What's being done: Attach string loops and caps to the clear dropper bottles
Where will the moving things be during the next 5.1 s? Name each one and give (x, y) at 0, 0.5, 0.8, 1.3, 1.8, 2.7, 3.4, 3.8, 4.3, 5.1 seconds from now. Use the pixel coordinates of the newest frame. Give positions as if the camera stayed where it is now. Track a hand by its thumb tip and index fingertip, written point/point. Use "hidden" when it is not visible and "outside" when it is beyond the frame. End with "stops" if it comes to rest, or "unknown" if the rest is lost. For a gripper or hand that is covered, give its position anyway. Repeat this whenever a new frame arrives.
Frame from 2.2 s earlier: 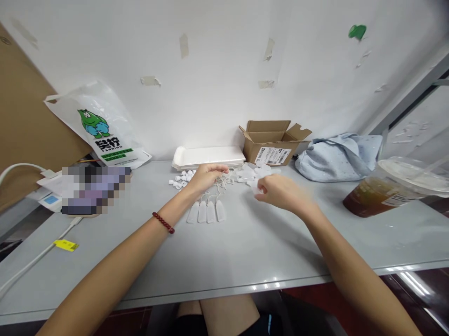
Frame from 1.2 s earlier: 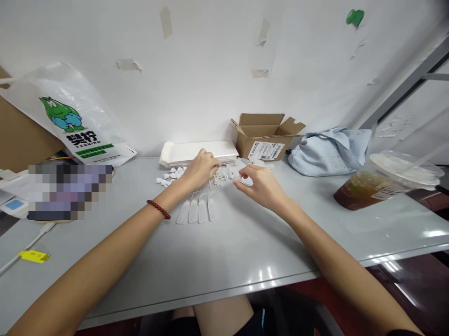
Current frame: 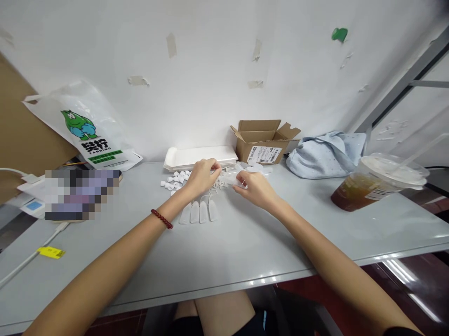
clear dropper bottle: (237, 183) (232, 186) (227, 187) (224, 189) (226, 190) (221, 193) (221, 208) stops
white needle-tip cap with loop: (219, 170) (216, 180) (219, 183) (217, 183) (218, 178) (221, 179) hidden hidden hidden hidden
left hand: (220, 170)/(222, 173) (219, 181)/(220, 184) (220, 184)/(222, 183) (220, 184)/(220, 189) (218, 188)/(219, 181) (222, 197)/(225, 183) (224, 217)/(226, 202) (220, 216)/(222, 202) (220, 215)/(221, 205) (219, 215)/(220, 206)
right hand: (236, 187)/(238, 185) (230, 190)/(230, 184) (226, 193)/(225, 185) (222, 192)/(219, 187) (223, 182)/(219, 185) (221, 187)/(216, 189) (226, 209)/(231, 213) (224, 207)/(225, 206) (223, 207)/(222, 205) (221, 207)/(221, 207)

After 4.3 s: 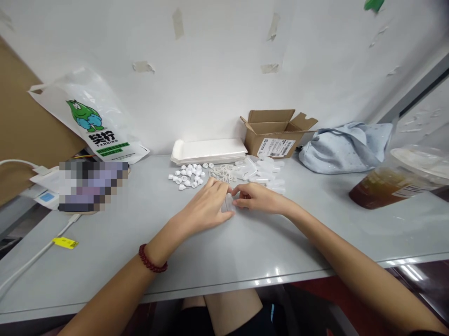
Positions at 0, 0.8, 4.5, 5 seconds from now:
left hand: (230, 211)/(231, 199) (230, 210)/(231, 201) (209, 176)/(211, 175) (201, 173)/(209, 174)

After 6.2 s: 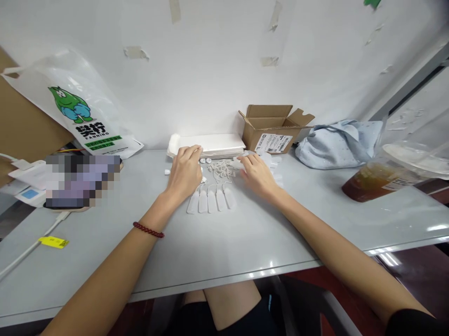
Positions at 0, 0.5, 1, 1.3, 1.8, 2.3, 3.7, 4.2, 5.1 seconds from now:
clear dropper bottle: (237, 165) (232, 169) (226, 170) (225, 171) (226, 171) (226, 174) (229, 170) stops
white needle-tip cap with loop: hidden (207, 163) (217, 167) (215, 167) (219, 168) (218, 169) (219, 165) stops
left hand: (195, 164)/(204, 149) (207, 167)/(208, 157) (215, 169)/(218, 165) (216, 167)/(216, 164) (223, 167)/(224, 167) (225, 170)/(224, 170) (195, 175)/(200, 173) (206, 176)/(205, 177) (190, 170)/(192, 173)
right hand: (245, 169)/(238, 160) (236, 173)/(230, 163) (233, 177)/(226, 168) (233, 175)/(227, 170) (233, 177)/(225, 165) (233, 180)/(218, 166) (236, 176)/(222, 165) stops

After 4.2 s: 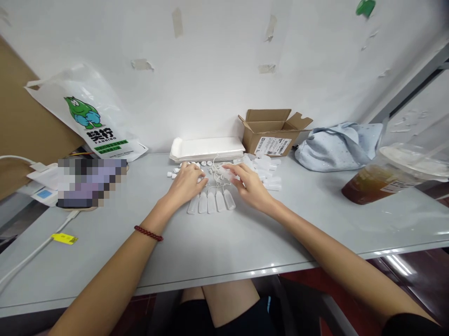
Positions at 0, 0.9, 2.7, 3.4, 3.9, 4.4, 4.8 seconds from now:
left hand: (206, 177)/(205, 179) (191, 172)/(193, 175) (186, 172)/(188, 172) (182, 182)/(182, 186) (187, 174)/(189, 174) (188, 179)/(190, 178) (187, 179)/(190, 176)

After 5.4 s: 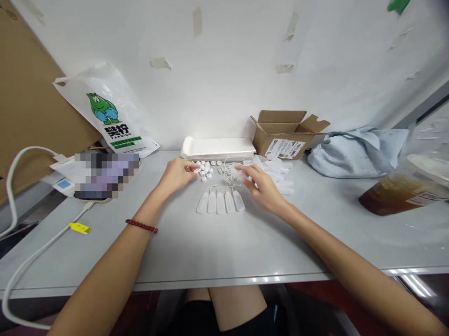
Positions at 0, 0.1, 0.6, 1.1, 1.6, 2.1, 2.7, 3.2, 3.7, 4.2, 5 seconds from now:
clear dropper bottle: (240, 175) (240, 174) (240, 174) (240, 175) (240, 175) (240, 173) (239, 178) (245, 180) (248, 198) stops
white needle-tip cap with loop: (231, 169) (231, 168) (231, 168) (231, 169) (231, 169) (230, 167) (234, 173) hidden hidden hidden (241, 188)
left hand: (199, 175)/(200, 169) (199, 177)/(200, 173) (187, 183)/(187, 179) (193, 176)/(193, 176) (200, 173)/(197, 172) (214, 166)/(214, 167) (234, 172)/(235, 175) (247, 189)/(249, 180) (250, 207)/(249, 188) (248, 209)/(247, 195) (218, 189)/(215, 178)
right hand: (246, 180)/(233, 170) (246, 179)/(234, 169) (246, 179)/(234, 169) (247, 179)/(234, 169) (247, 179)/(235, 169) (247, 179)/(234, 169) (241, 180)/(236, 173) (242, 179)/(244, 176) (255, 194)/(253, 199) (255, 194)/(251, 199) (259, 198)/(247, 196)

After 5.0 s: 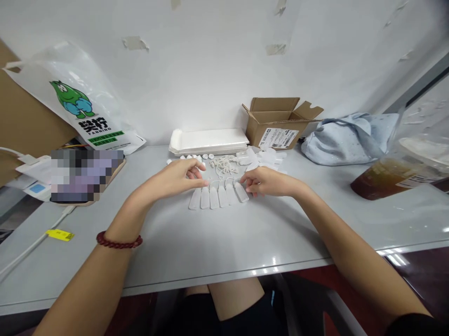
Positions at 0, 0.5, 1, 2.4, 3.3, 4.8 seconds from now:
clear dropper bottle: hidden hidden hidden (245, 162) (244, 159) (230, 169)
white needle-tip cap with loop: hidden hidden hidden hidden (230, 145) (222, 162)
left hand: (210, 183)/(206, 172) (202, 209)/(205, 179) (209, 212)/(206, 184) (211, 168)/(214, 167) (232, 145)/(226, 149) (223, 165)/(227, 167)
right hand: (253, 190)/(241, 189) (252, 199)/(236, 186) (239, 210)/(232, 176) (239, 176)/(245, 150) (252, 170)/(244, 166) (235, 170)/(227, 164)

